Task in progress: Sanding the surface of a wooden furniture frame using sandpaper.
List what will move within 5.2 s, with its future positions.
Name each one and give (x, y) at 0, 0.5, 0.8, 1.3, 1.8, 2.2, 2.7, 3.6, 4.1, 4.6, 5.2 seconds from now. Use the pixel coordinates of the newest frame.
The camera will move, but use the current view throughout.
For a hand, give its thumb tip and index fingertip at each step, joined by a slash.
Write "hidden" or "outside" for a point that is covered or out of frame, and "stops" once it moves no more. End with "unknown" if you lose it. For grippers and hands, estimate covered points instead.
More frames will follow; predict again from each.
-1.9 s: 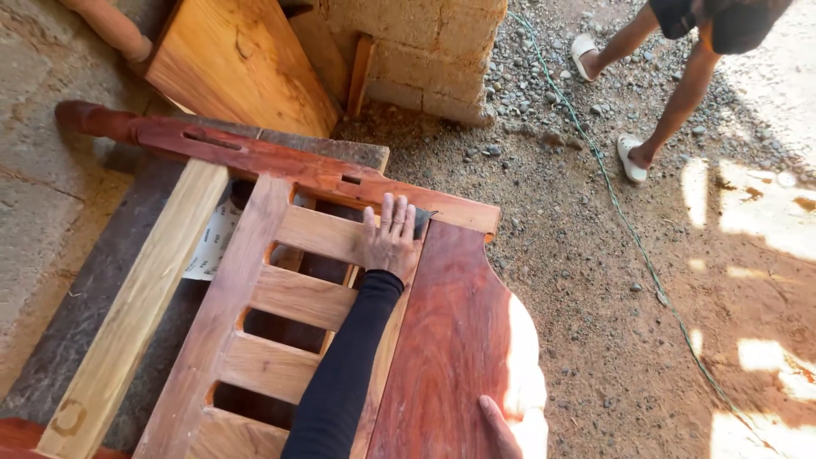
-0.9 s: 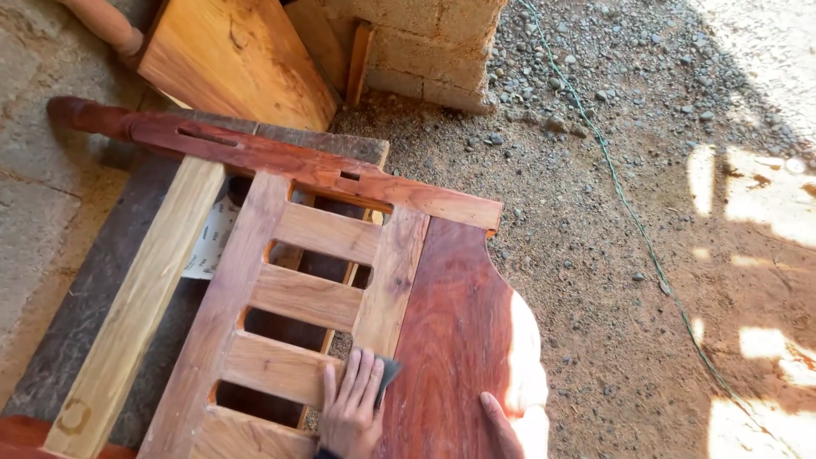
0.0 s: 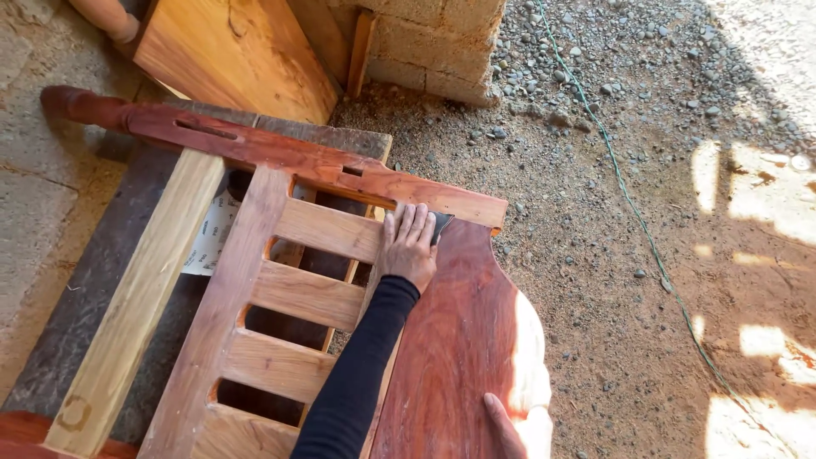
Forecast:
small dark gray sandpaper piece: (439, 226) (383, 279) (388, 280) (376, 296) (383, 348) (393, 313) (427, 225) (397, 367) (434, 238) (384, 435) (413, 331)
left hand: (434, 247)/(428, 217) (384, 304)/(371, 277) (384, 304)/(374, 273) (367, 312)/(369, 282) (380, 357)/(376, 322) (389, 334)/(386, 298) (419, 247)/(416, 220) (389, 385)/(389, 350) (427, 257)/(424, 230) (378, 412)/(385, 380) (387, 386)/(393, 349)

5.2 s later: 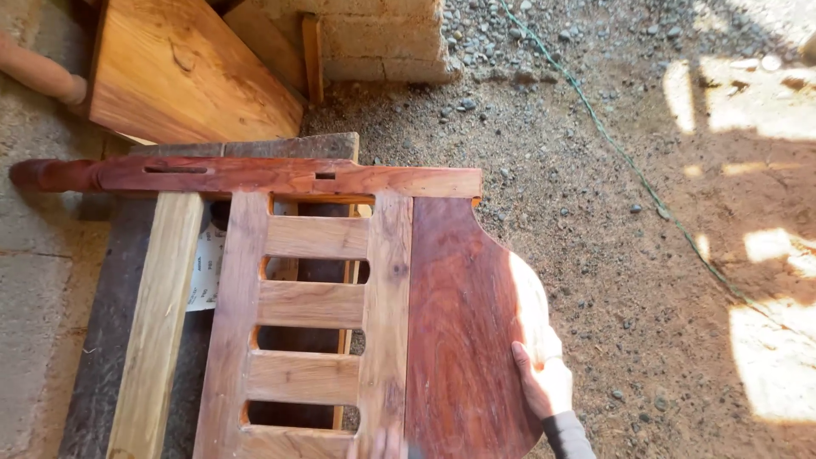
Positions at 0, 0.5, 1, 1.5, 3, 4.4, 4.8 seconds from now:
small dark gray sandpaper piece: (418, 305) (423, 228) (411, 412) (413, 392) (438, 205) (461, 271) (463, 294)
left hand: (404, 361)/(402, 324) (415, 254)/(413, 225) (405, 404)/(399, 374) (409, 393)/(402, 366) (434, 226)/(430, 201) (459, 295)/(453, 268) (454, 314)/(453, 285)
right hand: (517, 346)/(547, 328) (496, 353)/(521, 326) (437, 250)/(467, 208) (487, 259)/(512, 242) (507, 255)/(499, 249) (535, 349)/(531, 342) (533, 350)/(525, 340)

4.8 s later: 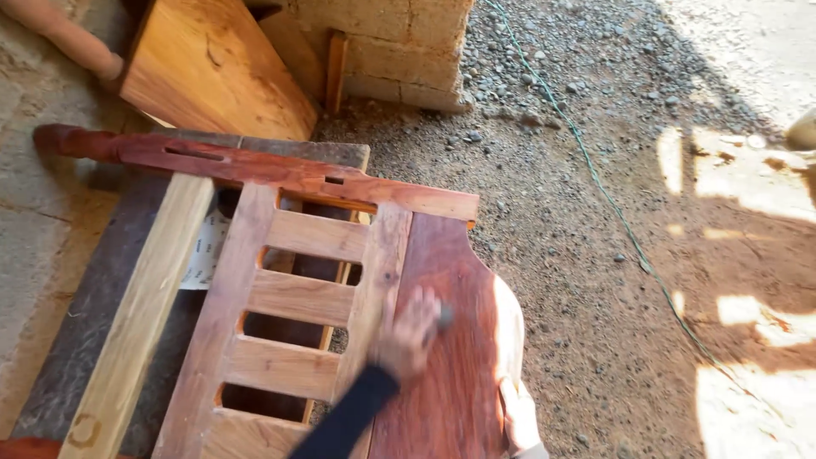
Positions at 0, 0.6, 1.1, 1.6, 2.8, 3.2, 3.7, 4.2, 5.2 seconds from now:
small dark gray sandpaper piece: (442, 315) (413, 440) hidden hidden (479, 257) (469, 247) stops
left hand: (431, 334)/(434, 305) (402, 440)/(418, 423) (369, 302)/(355, 280) (367, 260)/(343, 235) stops
right hand: (505, 381)/(499, 371) outside/(464, 423) (545, 413)/(544, 391) (515, 307)/(503, 295) (490, 245)/(466, 249) (475, 237)/(466, 242) (482, 237)/(468, 238) (529, 306)/(509, 284) (479, 242)/(464, 236)

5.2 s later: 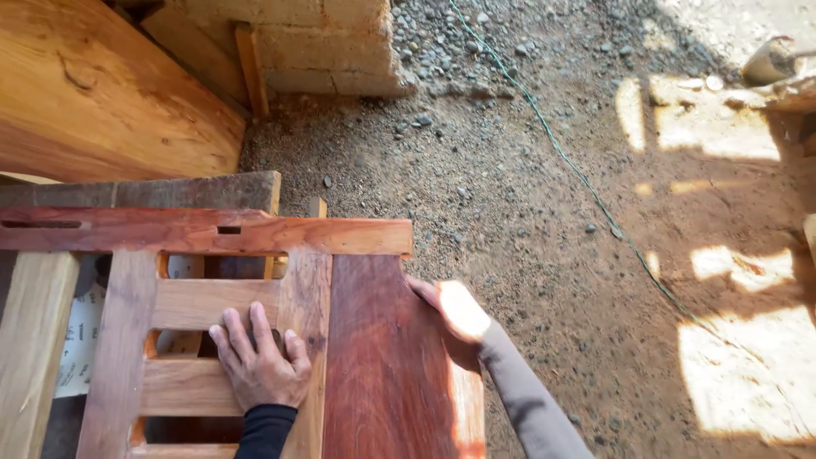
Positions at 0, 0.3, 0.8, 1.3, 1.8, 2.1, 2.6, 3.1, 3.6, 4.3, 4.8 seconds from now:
small dark gray sandpaper piece: (416, 288) hidden hidden hidden hidden hidden hidden hidden hidden hidden (393, 304)
left hand: (290, 334)/(255, 306) (286, 334)/(252, 308) (284, 332)/(251, 310) (278, 334)/(242, 309) (283, 334)/(250, 309) (283, 336)/(250, 310) (286, 334)/(252, 308) (277, 336)/(243, 310) (288, 341)/(258, 314) (294, 329)/(267, 304) (285, 349)/(249, 323)
right hand: (421, 286)/(405, 276) (457, 361)/(435, 345) (478, 414)/(473, 396) (476, 393)/(470, 366) (469, 413)/(468, 378) (438, 338)/(437, 305) (474, 350)/(470, 327) outside (443, 341)/(446, 323) (432, 328)/(435, 303) (391, 331)/(395, 302)

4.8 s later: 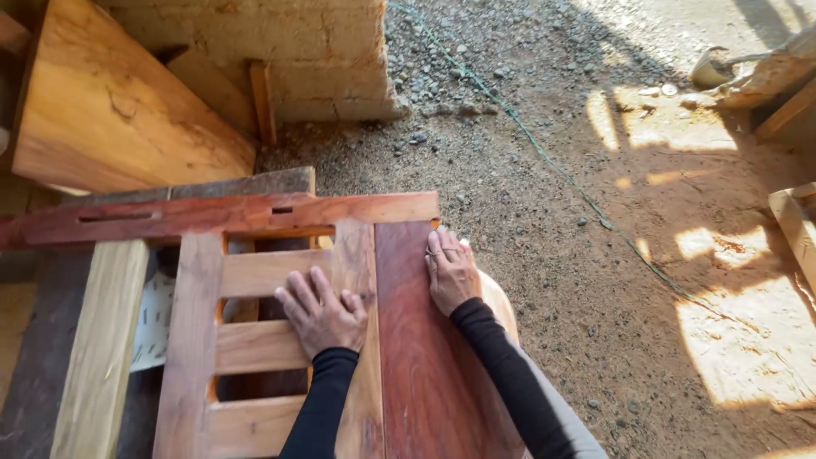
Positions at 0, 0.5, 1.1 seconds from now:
small dark gray sandpaper piece: (432, 246) (414, 284) (418, 383)
left hand: (342, 293)/(311, 271) (332, 295)/(304, 276) (332, 435)/(314, 401)
right hand: (433, 270)/(434, 245) (389, 320)/(385, 290) (392, 422)/(385, 391)

